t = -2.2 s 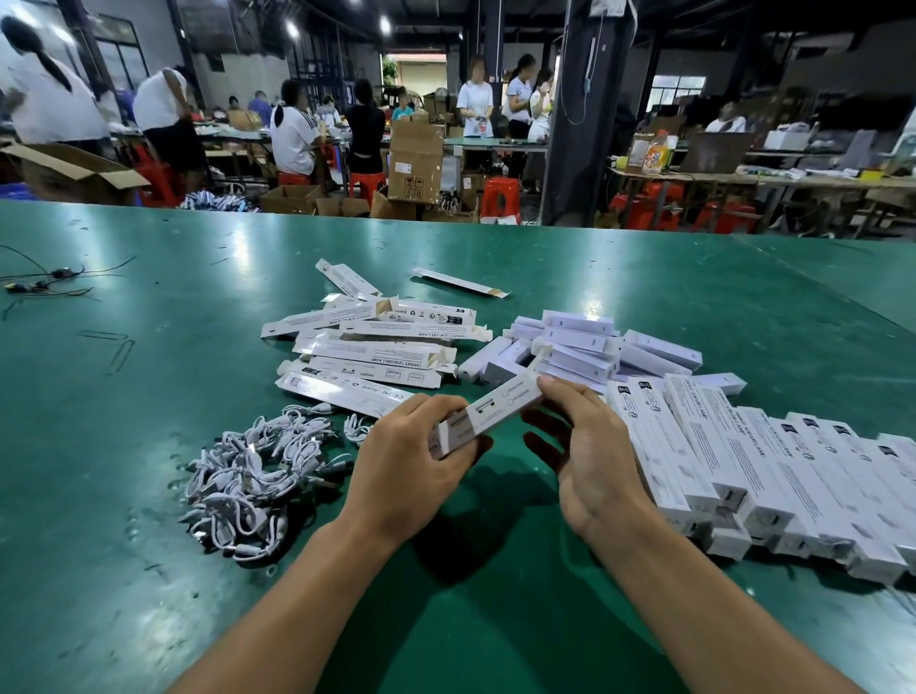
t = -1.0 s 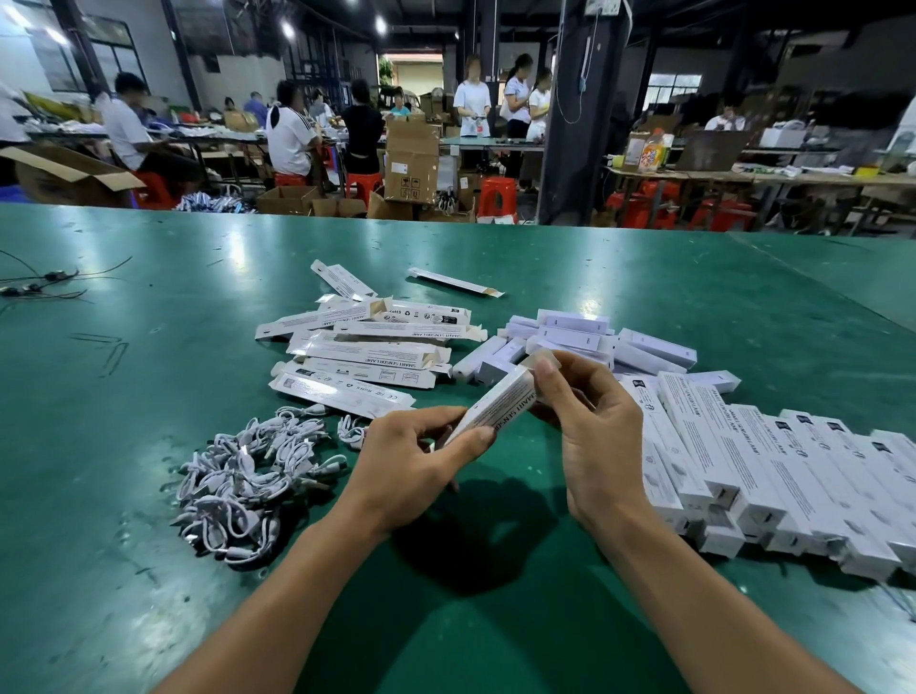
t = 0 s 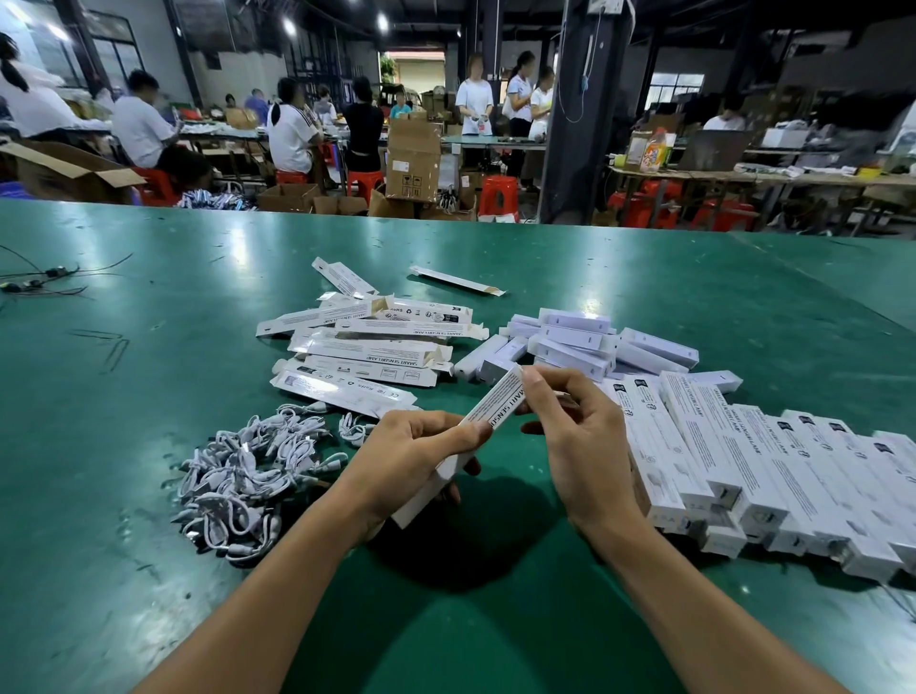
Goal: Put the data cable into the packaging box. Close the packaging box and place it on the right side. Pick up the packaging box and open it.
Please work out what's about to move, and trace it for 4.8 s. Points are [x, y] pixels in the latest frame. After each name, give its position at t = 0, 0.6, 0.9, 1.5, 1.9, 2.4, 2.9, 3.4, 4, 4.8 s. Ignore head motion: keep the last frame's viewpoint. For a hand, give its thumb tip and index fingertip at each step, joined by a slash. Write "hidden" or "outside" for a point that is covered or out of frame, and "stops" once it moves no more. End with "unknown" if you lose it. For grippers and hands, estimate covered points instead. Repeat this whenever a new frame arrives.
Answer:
white printed packaging box: [462, 445] [468, 443] [464, 447] [479, 415] [577, 448] [622, 440] [613, 444] [616, 451] [618, 447] [621, 441]
left hand: [489, 424]/[495, 432] [485, 423]/[492, 434] [484, 426]/[487, 447] [442, 380]/[500, 420] [464, 397]/[506, 443] [469, 402]/[504, 447] [473, 406]/[505, 448] [473, 404]/[507, 449] [489, 424]/[505, 451] [394, 394]/[417, 420]
right hand: [527, 373]/[516, 379] [541, 373]/[530, 382] [528, 380]/[524, 390] [442, 432]/[482, 379] [564, 415]/[575, 386] [619, 412]/[616, 395] [588, 422]/[605, 388] [617, 430]/[597, 386] [531, 406]/[558, 376] [404, 410]/[413, 383]

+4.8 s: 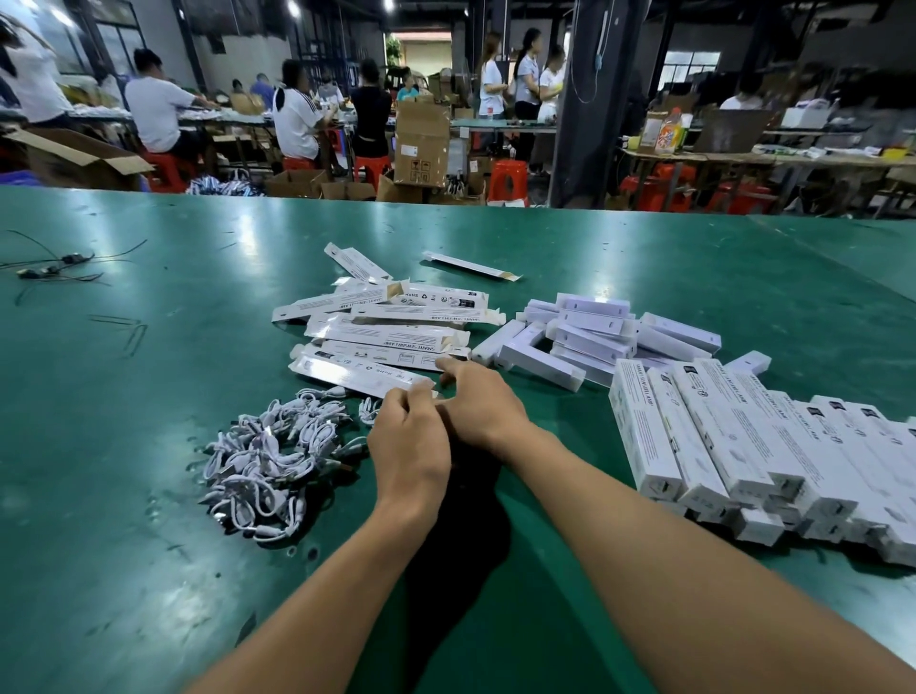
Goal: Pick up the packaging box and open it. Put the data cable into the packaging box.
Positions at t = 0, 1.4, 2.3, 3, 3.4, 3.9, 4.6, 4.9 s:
white printed packaging box: [361, 376] [456, 366] [462, 359] [476, 371] stops
left hand: [415, 378]/[438, 405] [486, 375]/[461, 392] [493, 385]/[488, 387] [499, 385]/[498, 399] [481, 370]/[492, 398] [497, 382]/[514, 397] stops
right hand: [424, 394]/[431, 368] [475, 425]/[489, 404] [495, 404]/[505, 410] [497, 412]/[506, 407] [482, 422]/[478, 401] [503, 402]/[503, 382] [509, 400]/[507, 384] [511, 404]/[497, 384]

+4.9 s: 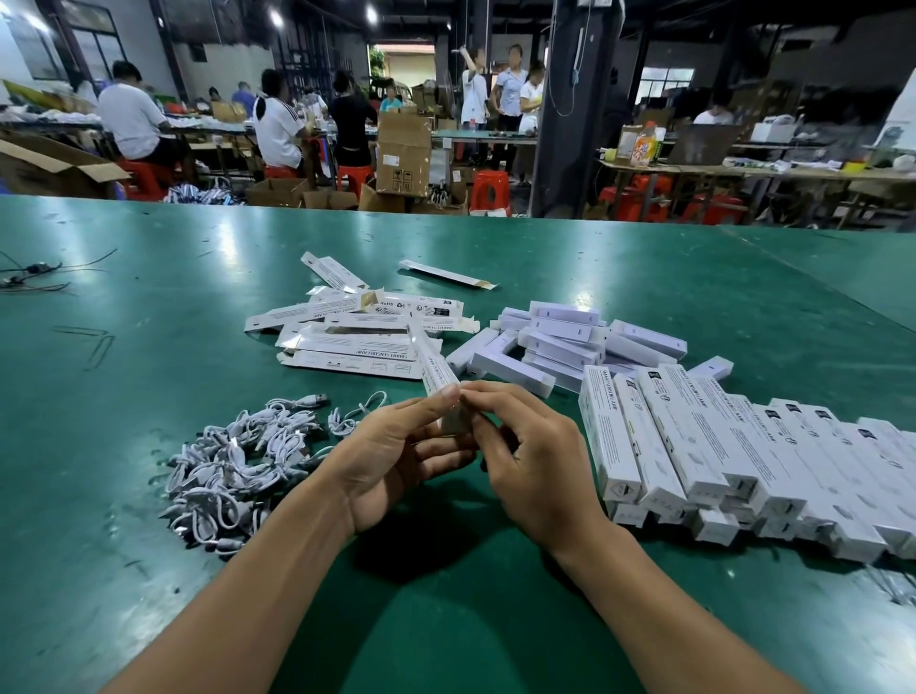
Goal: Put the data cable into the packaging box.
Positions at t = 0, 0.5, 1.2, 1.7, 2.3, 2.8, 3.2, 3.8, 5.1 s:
white printed packaging box: [439, 375] [443, 369] [458, 392] [461, 387] [462, 383] [463, 385] [473, 381] [465, 399] [293, 340]
pale lavender rectangular device: [514, 371] [514, 371] [526, 377] [569, 342] [577, 330] [581, 336] [549, 334] hidden hidden
left hand: [459, 387]/[477, 401] [441, 411]/[419, 398] [448, 412]/[431, 421] [448, 409]/[428, 425] [455, 406]/[437, 378] [457, 409]/[443, 369] [464, 411]/[448, 379] [472, 419]/[447, 398] [288, 333]/[320, 361]
right hand: [477, 411]/[463, 392] [491, 420]/[508, 377] [528, 389]/[535, 367] [594, 328]/[599, 325] [621, 315]/[606, 316] [618, 311]/[623, 307] [574, 306]/[550, 331] [506, 324]/[497, 372] [367, 439]/[376, 422]

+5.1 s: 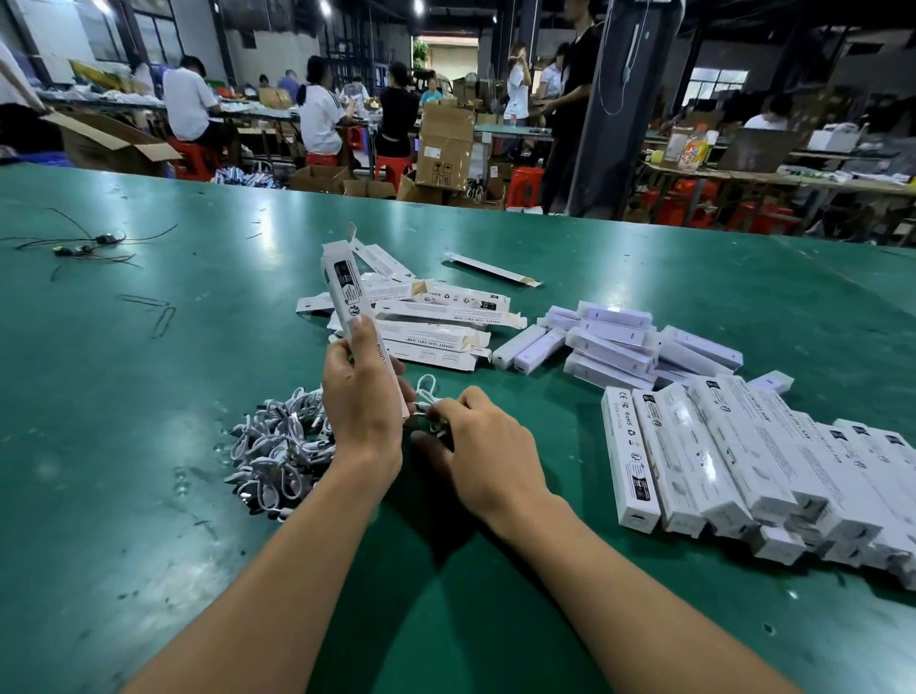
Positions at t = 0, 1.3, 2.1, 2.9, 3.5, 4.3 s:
white printed packaging box: [358, 322] [465, 383] [474, 390] [522, 388] [525, 403] [522, 389]
coiled white data cable: [426, 412] [519, 397] [516, 396] [604, 363] [584, 382] hidden
left hand: [355, 316]/[381, 345] [506, 393]/[500, 394] [519, 395]/[534, 407] [515, 408]/[486, 419] [515, 423]/[509, 394] [512, 413]/[497, 385]
right hand: [420, 425]/[428, 409] [528, 401]/[530, 394] [514, 402]/[521, 386] [609, 364]/[622, 355] [591, 373]/[614, 355] [565, 371]/[570, 377]

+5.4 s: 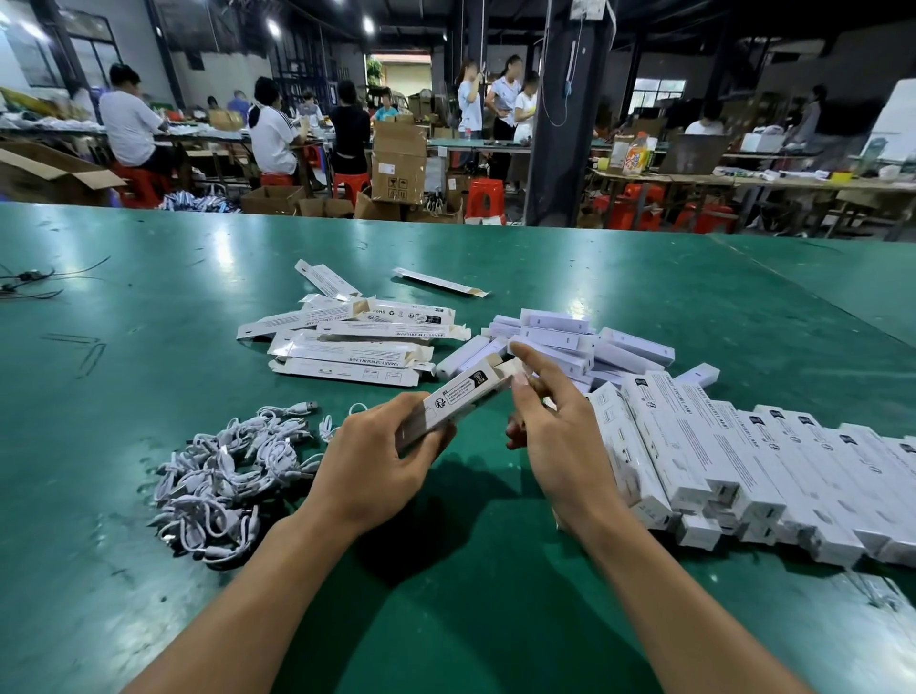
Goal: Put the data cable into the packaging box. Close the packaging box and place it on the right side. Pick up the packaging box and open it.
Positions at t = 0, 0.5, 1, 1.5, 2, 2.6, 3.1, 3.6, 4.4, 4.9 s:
white printed packaging box: [455, 401] [451, 406] [458, 407] [464, 414] [462, 414] [488, 423] [557, 418] [572, 438] stops
left hand: [449, 427]/[437, 411] [448, 428]/[439, 407] [460, 432]/[449, 408] [462, 438]/[456, 407] [461, 435]/[452, 408] [488, 455]/[487, 413] [481, 454]/[484, 444] [426, 438]/[438, 432] [405, 417]/[409, 416] [399, 413]/[407, 417]
right hand: [512, 377]/[504, 345] [492, 380]/[485, 365] [501, 388]/[509, 344] [516, 376]/[521, 366] [513, 388]/[509, 359] [461, 400]/[481, 374] [558, 416]/[547, 395] [441, 442]/[423, 426] [405, 379]/[401, 351] [417, 363]/[421, 376]

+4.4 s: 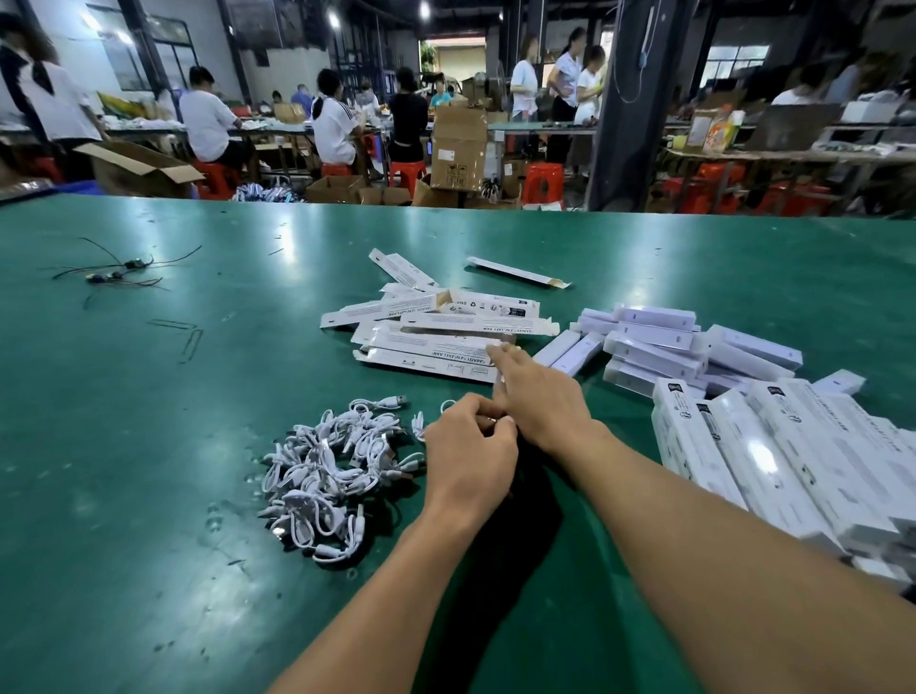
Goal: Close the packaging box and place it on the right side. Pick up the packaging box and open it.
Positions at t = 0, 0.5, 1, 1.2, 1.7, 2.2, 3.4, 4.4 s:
white printed packaging box: [426, 365] [436, 367] [503, 382] [519, 393] [516, 396] [528, 395] [536, 393] [538, 392]
left hand: [503, 418]/[508, 417] [497, 414]/[507, 418] [522, 383]/[534, 410] [552, 391]/[567, 402] [534, 375]/[556, 400] [547, 380]/[577, 402] [547, 375]/[577, 395] [550, 375]/[579, 394]
right hand: [495, 376]/[489, 345] [513, 361]/[514, 374] [573, 424]/[554, 442] [587, 433]/[572, 447] [576, 431]/[567, 429] [579, 438]/[587, 440] [590, 435]/[606, 435] [601, 427]/[593, 389]

